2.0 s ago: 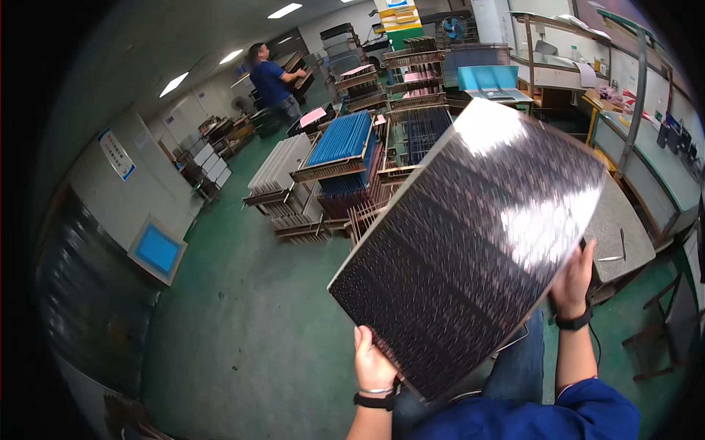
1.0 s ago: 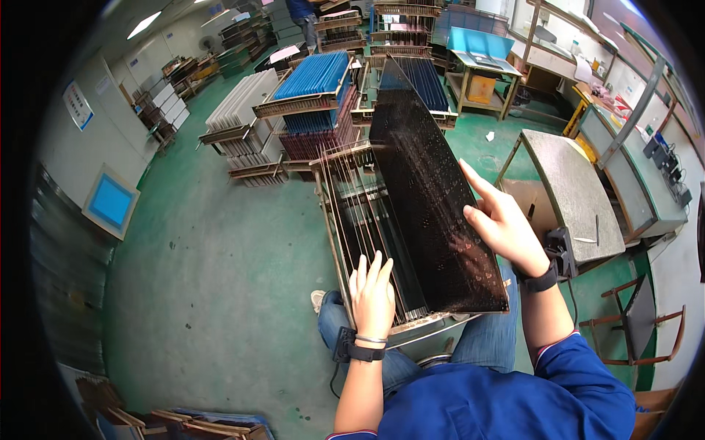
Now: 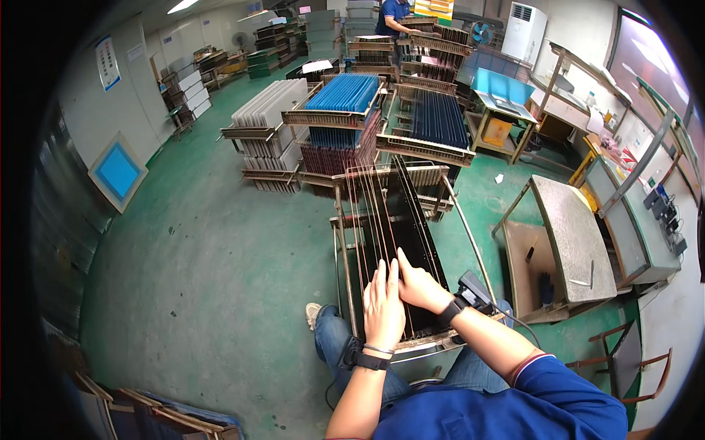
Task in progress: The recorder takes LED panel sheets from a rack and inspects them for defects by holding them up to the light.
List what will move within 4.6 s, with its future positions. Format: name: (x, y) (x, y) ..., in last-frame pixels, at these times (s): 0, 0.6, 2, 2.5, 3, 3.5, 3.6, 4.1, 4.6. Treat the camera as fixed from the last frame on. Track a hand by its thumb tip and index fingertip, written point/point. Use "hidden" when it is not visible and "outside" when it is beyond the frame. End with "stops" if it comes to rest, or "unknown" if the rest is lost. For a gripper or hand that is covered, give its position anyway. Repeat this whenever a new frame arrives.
glossy black circuit panel: hidden (472, 190) (437, 264) (451, 262) (454, 282) (468, 298) (469, 297) (476, 291) (483, 202)
left hand: (397, 293)/(394, 262) (382, 290)/(376, 269) (277, 327)/(281, 315) (281, 328)/(282, 315) (269, 321)/(266, 303) (328, 319)/(326, 304) (327, 320)/(325, 306) (330, 318)/(320, 292) (373, 303)/(372, 297)
right hand: (398, 281)/(404, 252) (556, 204)/(542, 179) (557, 261)/(553, 245) (563, 264)/(558, 248) (571, 254)/(570, 242) (555, 256)/(550, 245) (556, 256)/(551, 245) (561, 258)/(552, 247) (554, 290)/(539, 263)

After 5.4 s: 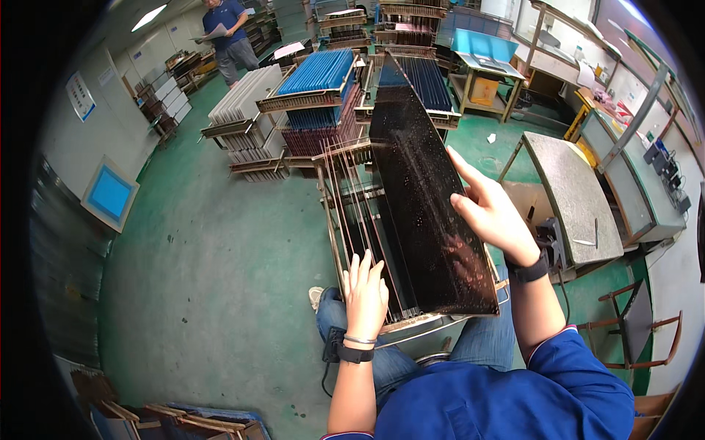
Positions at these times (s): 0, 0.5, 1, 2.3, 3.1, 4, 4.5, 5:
glossy black circuit panel: (427, 198) (406, 217) (402, 198) hidden hidden hidden hidden hidden
glossy black circuit panel: hidden hidden hidden (380, 210) (420, 225) (464, 264) (475, 256) (478, 249)
left hand: (382, 282)/(381, 262) (383, 287)/(392, 262) (393, 275)/(383, 254) (278, 326)/(271, 308) (254, 329)/(256, 314) (297, 311)/(295, 293) (301, 315)/(296, 295) (302, 320)/(292, 300)
right hand: (460, 200)/(453, 148) (421, 204)/(410, 169) (394, 243)/(397, 234) (554, 187)/(546, 171) (558, 222)/(547, 205) (560, 208)/(548, 196) (566, 201)/(552, 188) (560, 195)/(563, 181)

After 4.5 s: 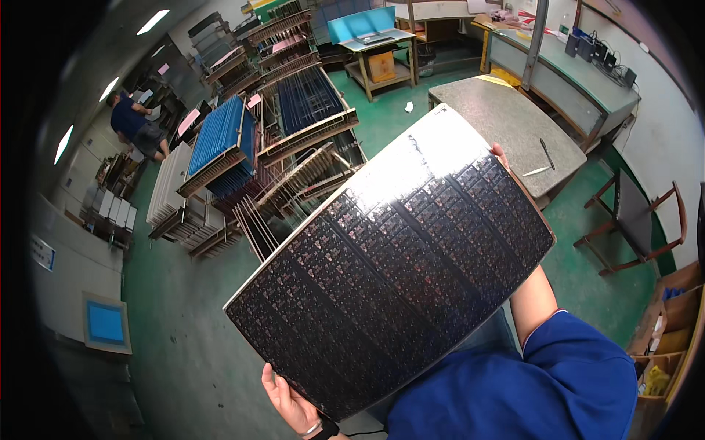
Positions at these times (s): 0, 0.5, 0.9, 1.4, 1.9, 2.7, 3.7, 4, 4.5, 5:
glossy black circuit panel: (397, 267) (391, 264) (285, 215) hidden hidden (275, 12) (372, 207) (374, 206) (316, 161) (297, 237)
left hand: (279, 379)/(268, 364) (281, 382)/(267, 369) (170, 363)/(150, 337) unknown
right hand: (483, 153)/(461, 147) (462, 158)/(464, 138) (485, 106)/(466, 96) outside unknown

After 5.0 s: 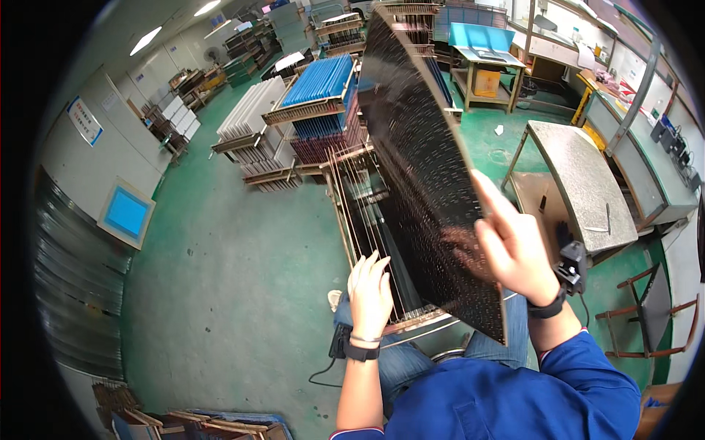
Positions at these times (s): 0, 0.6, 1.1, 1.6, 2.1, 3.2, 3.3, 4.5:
glossy black circuit panel: (430, 181) (403, 209) (405, 205) (395, 222) (389, 201) (404, 200) (401, 200) hidden
left hand: (386, 275)/(387, 260) (387, 282)/(389, 265) (389, 283)/(390, 264) (387, 282)/(387, 261) (389, 285)/(392, 266) (387, 284)/(390, 267) (387, 284)/(390, 267) (340, 281)/(342, 261)
right hand: (486, 228)/(481, 170) (440, 210)/(427, 165) (443, 194)/(428, 153) (405, 207)/(393, 182) (421, 193)/(402, 156) (422, 185)/(403, 152) (420, 184)/(401, 153) (534, 165)/(517, 146)

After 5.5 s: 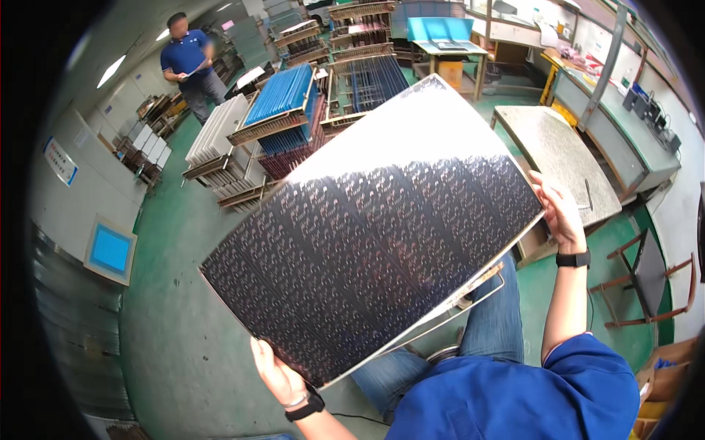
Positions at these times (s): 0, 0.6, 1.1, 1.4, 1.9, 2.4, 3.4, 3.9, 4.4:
glossy black circuit panel: (380, 231) (366, 21) (346, 15) (335, 21) (382, 118) (428, 215) (448, 238) (454, 241) (452, 228)
left hand: (260, 341)/(254, 321) (131, 256)/(116, 231) (140, 244)/(114, 216) (156, 233)/(118, 212) (192, 236)/(187, 209) (249, 306)/(247, 286) (288, 323)/(282, 309) (296, 322)/(292, 312) (290, 327)/(286, 314)
right hand: (545, 184)/(533, 172) (589, 112)/(580, 100) (599, 126)/(593, 111) (598, 128)/(593, 116) (581, 155)/(574, 133) (563, 187)/(550, 174) (551, 187)/(546, 179) (548, 187)/(539, 177) (551, 199)/(534, 184)

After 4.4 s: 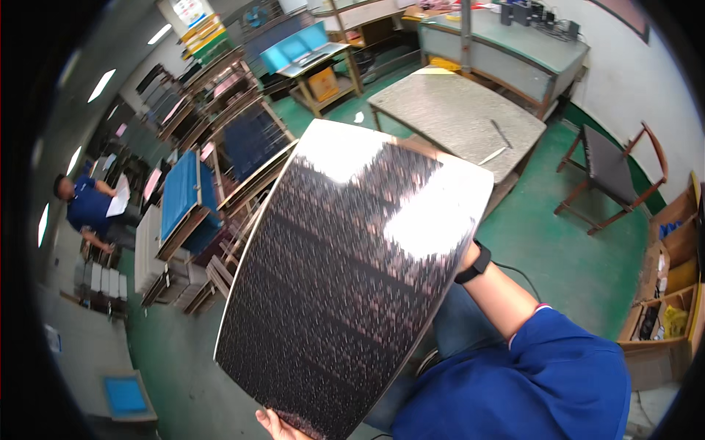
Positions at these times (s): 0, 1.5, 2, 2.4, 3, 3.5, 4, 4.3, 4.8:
glossy black circuit panel: (347, 275) (305, 247) (309, 242) (333, 266) (331, 281) hidden hidden hidden hidden
glossy black circuit panel: hidden hidden hidden hidden (232, 349) (273, 325) (274, 276) (300, 293) (331, 301)
left hand: (269, 412)/(262, 402) (316, 356)/(313, 349) (317, 357)/(314, 349) (321, 354)/(311, 352) (250, 405)/(248, 400) (235, 429)/(253, 430) (276, 405)/(268, 389) (265, 419)/(259, 407) (262, 418)/(260, 406)
right hand: (436, 193)/(406, 190) (305, 216)/(274, 197) (298, 210)/(271, 201) (333, 257)/(317, 244) (335, 261)/(318, 239) (334, 243)/(316, 238) (392, 234)/(373, 225) (449, 176)/(427, 169) (429, 201)/(413, 203)

